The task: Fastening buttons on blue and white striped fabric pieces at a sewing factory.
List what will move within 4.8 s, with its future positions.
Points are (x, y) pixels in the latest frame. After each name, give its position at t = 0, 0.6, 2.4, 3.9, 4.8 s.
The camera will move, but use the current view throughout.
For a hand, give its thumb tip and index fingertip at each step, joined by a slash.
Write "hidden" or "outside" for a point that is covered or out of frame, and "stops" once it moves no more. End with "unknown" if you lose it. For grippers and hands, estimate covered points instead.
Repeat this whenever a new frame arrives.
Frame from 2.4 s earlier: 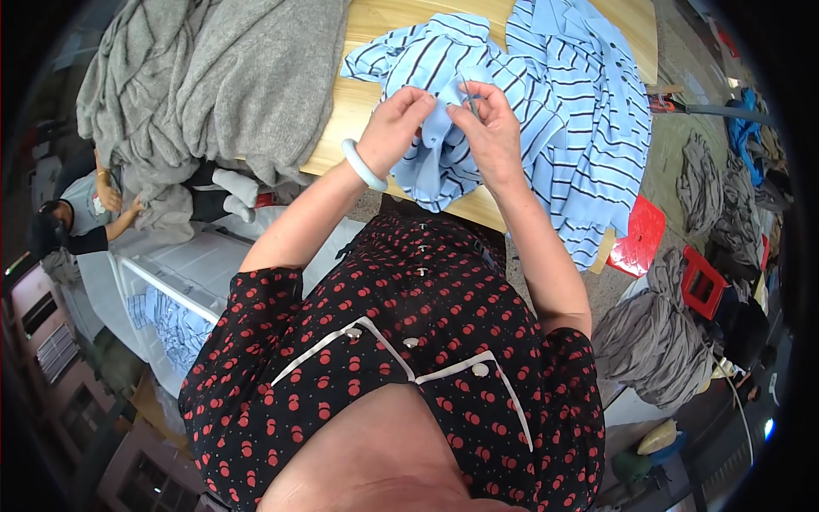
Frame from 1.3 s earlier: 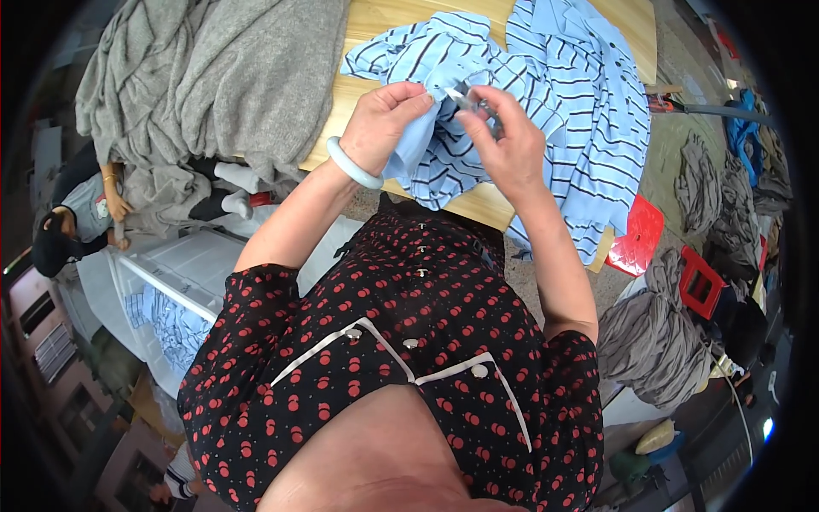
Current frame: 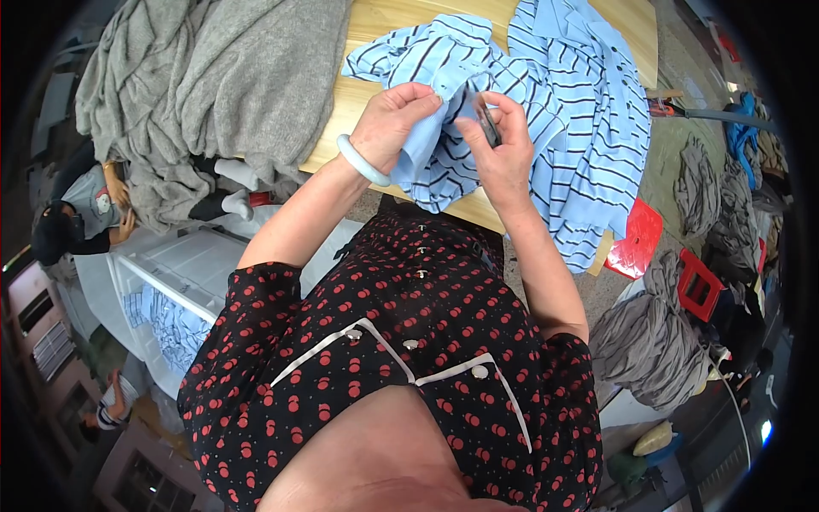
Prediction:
blue striped shirt: (442, 109) (431, 113) (472, 107) (404, 99) (423, 186)
metal thread snips: (488, 124) (461, 103) hidden (397, 147) (441, 409)
left hand: (439, 103)/(444, 105) (458, 201)/(460, 197) unknown
right hand: (466, 122)/(474, 110) (455, 111)/(455, 83) unknown

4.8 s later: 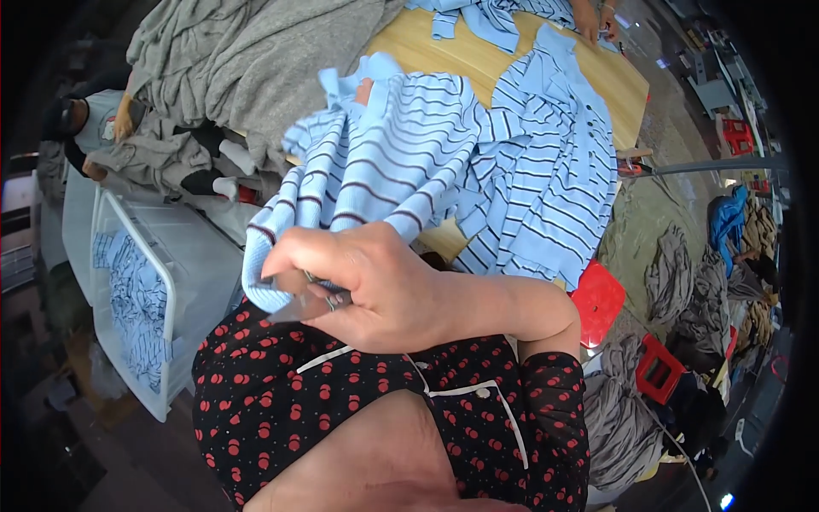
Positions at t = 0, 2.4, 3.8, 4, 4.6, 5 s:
blue striped shirt: (371, 166) (290, 307) (227, 316) (225, 327) (222, 331) (233, 299)
metal thread snips: (314, 302) (358, 179) (218, 275) (220, 285) (202, 290) (245, 240)
left hand: (327, 107)/(319, 103) (264, 348)/(267, 326) (191, 260)/(207, 255) (185, 269)/(203, 266) (186, 289)/(202, 286) (196, 280)/(195, 278)
right hand: (299, 305)/(274, 278) (335, 192)/(345, 190) (215, 303)/(207, 260) (212, 307)/(211, 280) (195, 306)/(209, 298) (242, 245)/(243, 239)

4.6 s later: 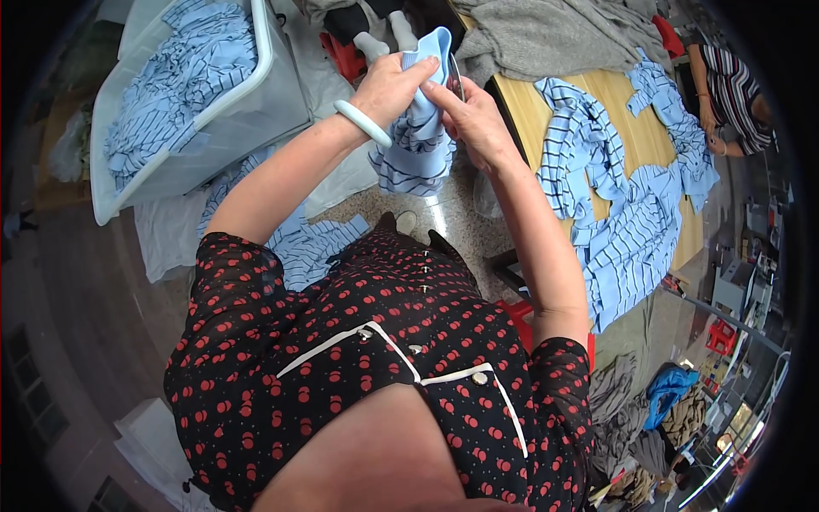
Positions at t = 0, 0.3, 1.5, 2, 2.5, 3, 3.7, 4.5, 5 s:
blue striped shirt: (416, 134) (405, 123) (436, 135) (637, 189) (653, 366) (677, 299) (663, 228) stops
blue striped shirt: (580, 143) (580, 143) (580, 143) (580, 143) (580, 143) (580, 143) (584, 152) (729, 137) (707, 139)
metal thread snips: (456, 82) (481, 93) (529, 106) (617, 240) hidden hidden (625, 198) hidden hidden
left hand: (432, 62)/(436, 79) (381, 71)/(375, 69) (427, 75)/(432, 77) (597, 149)/(597, 168) (606, 263)/(610, 255) (564, 140)/(557, 140) (556, 102)/(537, 94) (687, 58)/(689, 64) (665, 55)/(669, 64)
right hand: (431, 84)/(436, 95) (475, 93)/(477, 91) (518, 108)/(518, 101) (588, 223)/(616, 202) (696, 431)/(704, 424) (741, 301)/(746, 310) (618, 190)/(614, 192) (730, 315)/(733, 310) (724, 330)/(729, 311)

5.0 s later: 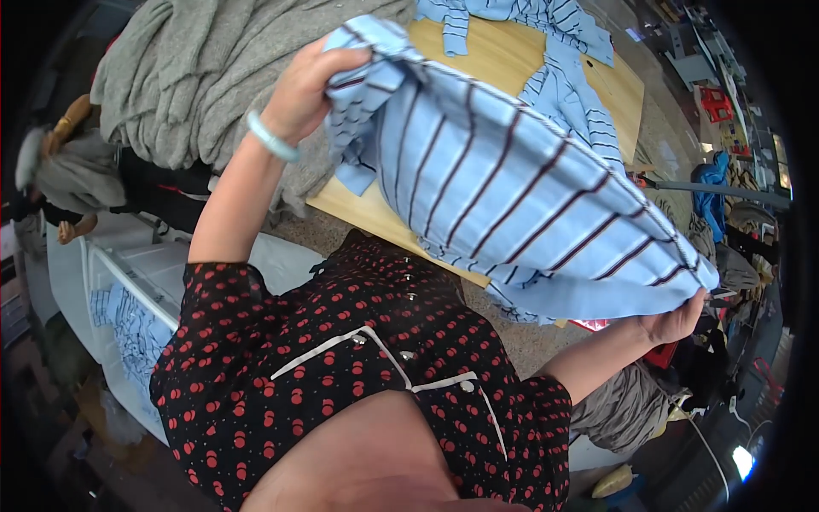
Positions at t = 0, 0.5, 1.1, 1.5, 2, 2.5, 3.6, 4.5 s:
blue striped shirt: (512, 192) (505, 123) (434, 152) (446, 154) (474, 142) (437, 141) (452, 154) (452, 151)
metal thread snips: hidden hidden (534, 234) (547, 245) (664, 164) (531, 144) (489, 158) (473, 163)
left hand: (361, 54)/(386, 42) (356, 90)/(384, 63) (370, 157)/(374, 141) (440, 153)/(446, 151) (424, 143)/(434, 147) (427, 144)/(439, 144) (442, 147)/(455, 147) (439, 144)/(452, 147)
right hand: (698, 307)/(701, 277) (668, 330)/(676, 307) (518, 243)/(522, 245) (530, 247)/(533, 247) (645, 146)/(647, 148) (522, 140)/(533, 131) (474, 164)/(481, 147) (466, 171)/(469, 155)

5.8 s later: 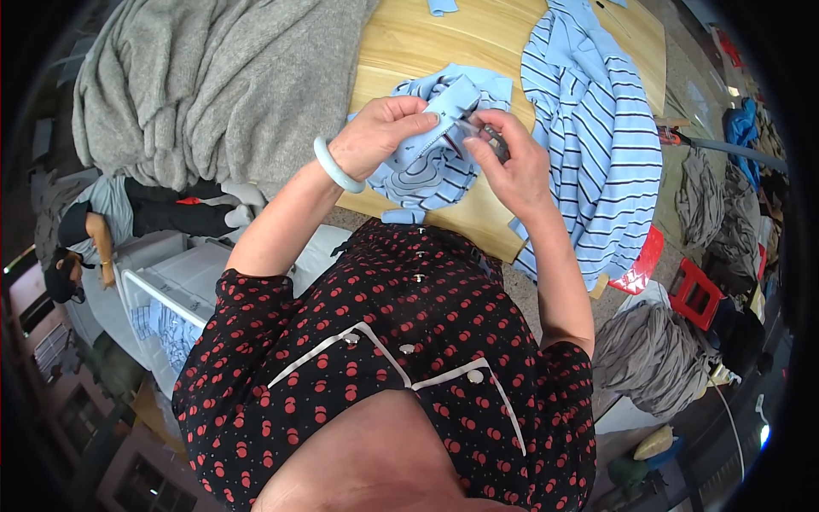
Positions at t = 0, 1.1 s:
left hand: (436, 118)/(441, 131) (458, 124)/(464, 139)

